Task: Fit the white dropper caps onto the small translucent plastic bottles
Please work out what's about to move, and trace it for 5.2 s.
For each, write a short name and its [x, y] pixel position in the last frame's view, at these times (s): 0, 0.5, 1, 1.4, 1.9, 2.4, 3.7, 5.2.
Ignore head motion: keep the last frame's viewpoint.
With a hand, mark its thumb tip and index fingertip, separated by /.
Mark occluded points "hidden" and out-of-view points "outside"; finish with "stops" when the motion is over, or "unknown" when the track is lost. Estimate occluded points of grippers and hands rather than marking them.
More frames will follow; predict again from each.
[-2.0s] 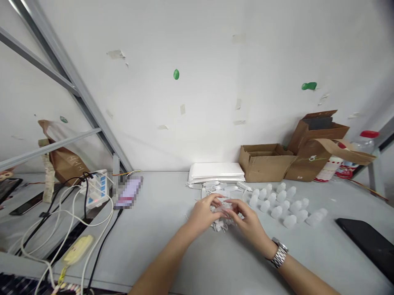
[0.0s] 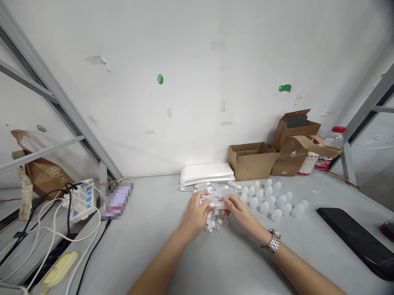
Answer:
small translucent plastic bottle: [217, 204] [216, 204] [221, 199] [219, 202] [290, 187] [319, 227] [296, 222] [296, 222]
small translucent plastic bottle: hidden hidden hidden hidden hidden hidden [213, 197] [215, 210]
left hand: [211, 205]/[213, 209] [211, 202]/[211, 216] [206, 199]/[208, 209] [211, 203]/[214, 209] [209, 205]/[209, 216] [189, 191]/[189, 184] [208, 198]/[207, 198] [211, 201]/[206, 212]
right hand: [224, 200]/[222, 204] [222, 207]/[217, 203] [230, 201]/[224, 199] [224, 204]/[219, 199] [296, 195]/[291, 189] [312, 230]/[317, 231] [225, 197]/[224, 203] [221, 207]/[216, 211]

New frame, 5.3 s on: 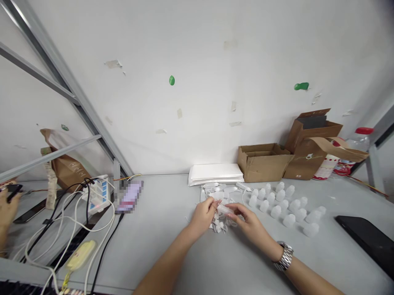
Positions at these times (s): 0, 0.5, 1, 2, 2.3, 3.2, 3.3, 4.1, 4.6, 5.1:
small translucent plastic bottle: [224, 211] [224, 209] [223, 210] [227, 213] [229, 219] [327, 233] [325, 230] [330, 229] stops
small translucent plastic bottle: hidden hidden hidden hidden hidden hidden hidden hidden [214, 192] [223, 203]
left hand: [219, 201]/[215, 212] [219, 202]/[216, 213] [219, 202]/[217, 213] [222, 202]/[225, 207] [203, 194]/[206, 197] [205, 196]/[199, 200] [204, 196]/[198, 199] [201, 197]/[198, 195] [207, 196]/[209, 189] [219, 206]/[222, 200]
right hand: [229, 211]/[225, 207] [230, 210]/[223, 206] [229, 213]/[222, 206] [227, 216]/[228, 216] [235, 224]/[233, 223] [324, 231]/[327, 235] [320, 230]/[322, 230] [250, 208]/[244, 192] [232, 203]/[231, 191] [285, 208]/[289, 197]

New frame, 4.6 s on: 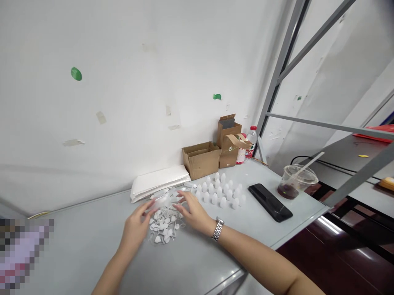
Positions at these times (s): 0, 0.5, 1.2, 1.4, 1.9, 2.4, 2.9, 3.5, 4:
small translucent plastic bottle: [160, 202] [169, 210] [171, 210] [172, 211] [172, 212] [178, 210] [176, 213] stops
left hand: [152, 209]/[155, 200] [165, 215]/[168, 207] [164, 216]/[169, 206] [165, 217]/[169, 208] [167, 218]/[171, 209] [173, 215]/[177, 210] [172, 218]/[174, 208] [172, 219]/[174, 210] [172, 217]/[175, 212]
right hand: [177, 207]/[176, 195] [215, 195]/[218, 185] [224, 197]/[227, 182] [231, 196]/[232, 185] [176, 209]/[182, 214] [187, 202]/[188, 212] [182, 208]/[182, 206] [181, 211]/[184, 217] [181, 211]/[183, 213]

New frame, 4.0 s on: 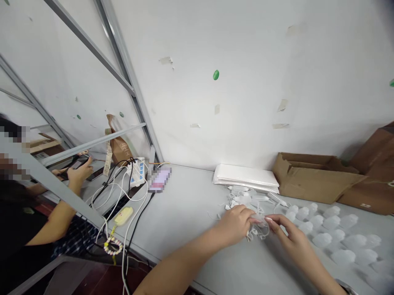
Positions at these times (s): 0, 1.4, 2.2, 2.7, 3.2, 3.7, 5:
small translucent plastic bottle: [260, 220] [293, 219] [299, 227] [368, 251] [353, 247] hidden hidden
left hand: [256, 220]/[258, 216] [254, 222]/[252, 220] [258, 219]/[257, 208] [235, 198]/[235, 193] [240, 200]/[241, 194] [238, 196]/[240, 190] [252, 209]/[250, 207]
right hand: [268, 221]/[265, 223] [301, 210]/[293, 218] [304, 231]/[300, 226] [367, 239]/[369, 248] [355, 244]/[349, 246] [331, 244]/[322, 219] [271, 203]/[275, 216]

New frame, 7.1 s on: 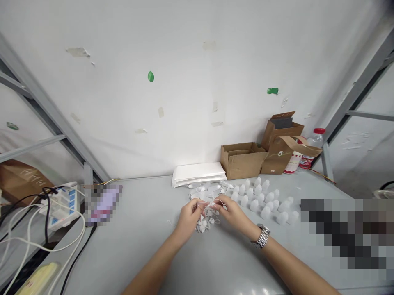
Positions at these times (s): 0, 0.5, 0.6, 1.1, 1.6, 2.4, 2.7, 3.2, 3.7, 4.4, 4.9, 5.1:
small translucent plastic bottle: [209, 206] [207, 196] [208, 196] [232, 194] [208, 195] [292, 187] [282, 189] stops
small translucent plastic bottle: hidden hidden hidden hidden hidden hidden hidden hidden [197, 192] [204, 204] stops
left hand: [206, 202]/[207, 207] [196, 193]/[195, 204] [199, 194]/[197, 206] [209, 201]/[203, 212] [205, 200]/[200, 195] [242, 238]/[241, 214] [229, 232]/[232, 211] [193, 194]/[191, 190] [194, 196]/[194, 192] [203, 206]/[202, 209] [199, 201]/[204, 212] [197, 197]/[201, 208]
right hand: [213, 203]/[215, 210] [217, 199]/[215, 193] [214, 200]/[213, 191] [239, 184]/[232, 189] [216, 200]/[210, 191] [293, 183]/[290, 185] [281, 184]/[280, 187] [284, 174]/[288, 173] [217, 193]/[213, 188] [216, 198]/[218, 210] [216, 199]/[217, 211] [213, 203]/[213, 207]

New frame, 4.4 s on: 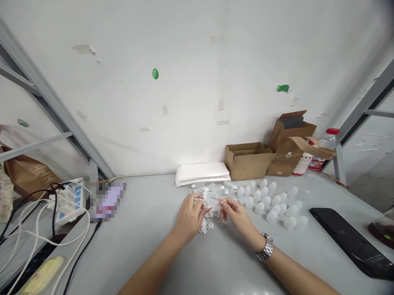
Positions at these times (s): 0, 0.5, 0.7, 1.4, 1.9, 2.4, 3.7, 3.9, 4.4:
small translucent plastic bottle: [207, 205] [211, 203] [208, 204] [213, 203] [211, 211] [211, 210] [212, 210] [211, 210] [228, 197]
left hand: [207, 208]/[205, 210] [203, 202]/[207, 214] [200, 197]/[204, 209] [204, 204]/[202, 195] [207, 212]/[210, 213] [208, 207]/[210, 211] [207, 204]/[207, 218] [205, 201]/[206, 217] [194, 198]/[191, 198]
right hand: [220, 200]/[221, 212] [220, 200]/[221, 212] [217, 205]/[216, 208] [223, 198]/[225, 214] [218, 204]/[219, 214] [218, 204]/[216, 213] [215, 212]/[210, 206] [216, 215]/[212, 210] [229, 201]/[228, 196]

